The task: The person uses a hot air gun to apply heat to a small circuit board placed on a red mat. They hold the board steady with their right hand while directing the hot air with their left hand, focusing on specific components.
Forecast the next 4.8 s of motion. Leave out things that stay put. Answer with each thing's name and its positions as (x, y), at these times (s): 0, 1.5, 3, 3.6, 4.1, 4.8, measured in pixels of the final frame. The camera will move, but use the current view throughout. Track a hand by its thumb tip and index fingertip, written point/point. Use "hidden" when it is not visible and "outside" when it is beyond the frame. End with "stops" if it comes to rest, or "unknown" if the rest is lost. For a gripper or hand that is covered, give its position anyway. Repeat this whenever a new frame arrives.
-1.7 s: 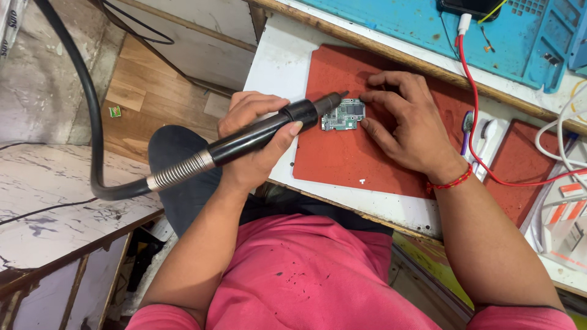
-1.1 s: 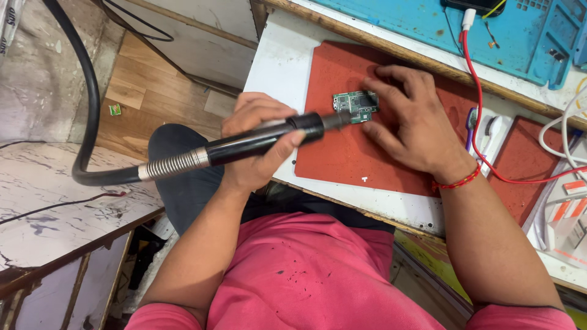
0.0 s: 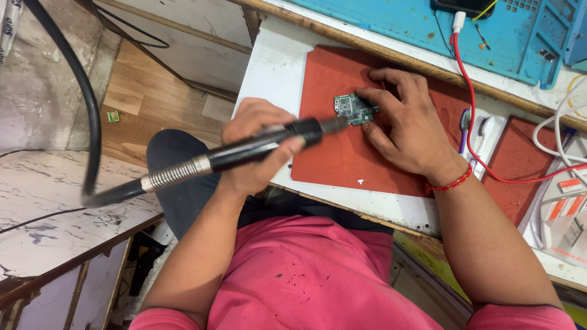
black hot air gun: (255, 149) (245, 145) (243, 142) (249, 151) stops
left hand: (300, 144)/(289, 124) (285, 133)/(270, 117) (282, 126)/(270, 112) (293, 143)/(282, 125) (290, 139)/(280, 124) (288, 138)/(279, 124)

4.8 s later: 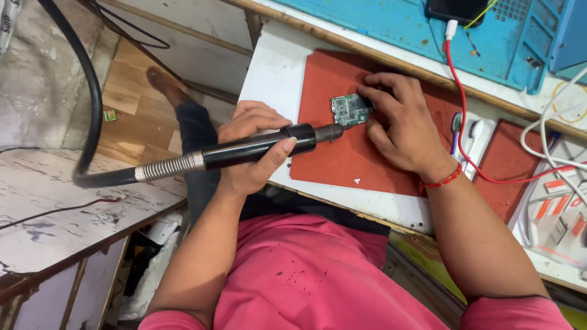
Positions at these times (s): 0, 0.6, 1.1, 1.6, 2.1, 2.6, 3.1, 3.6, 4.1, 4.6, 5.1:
black hot air gun: (251, 149) (248, 139) (251, 142) (257, 143) (268, 149) (262, 147) (248, 140) (251, 139) (250, 141) (252, 142) (253, 148)
small green circuit board: (352, 109) (353, 114) (352, 118) (350, 120) (346, 123) (346, 118) (356, 111) stops
left hand: (291, 138)/(282, 124) (288, 127)/(277, 113) (292, 137)/(283, 122) (301, 141)/(292, 123) (309, 156)/(303, 130) (303, 144)/(293, 122) (290, 127)/(276, 112) (290, 126)/(281, 112) (290, 130)/(280, 116) (292, 133)/(282, 118) (294, 139)/(287, 122)
right hand: (376, 125)/(364, 90) (372, 127)/(363, 93) (368, 132)/(361, 100) (362, 139)/(360, 107) (370, 131)/(359, 105) (364, 130)/(363, 104) (373, 123)/(375, 96) (368, 127)/(359, 90) (371, 129)/(362, 94) stops

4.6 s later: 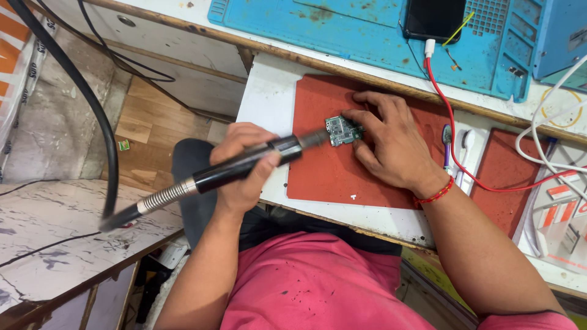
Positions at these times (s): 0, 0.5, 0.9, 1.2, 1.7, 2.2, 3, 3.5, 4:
left hand: (278, 155)/(269, 142) (281, 161)/(273, 145) (272, 150)/(262, 138) (279, 156)/(270, 142) (285, 160)/(276, 142) (283, 164)/(273, 145) (279, 152)/(266, 143) (278, 148)/(266, 133) (275, 143)/(261, 129)

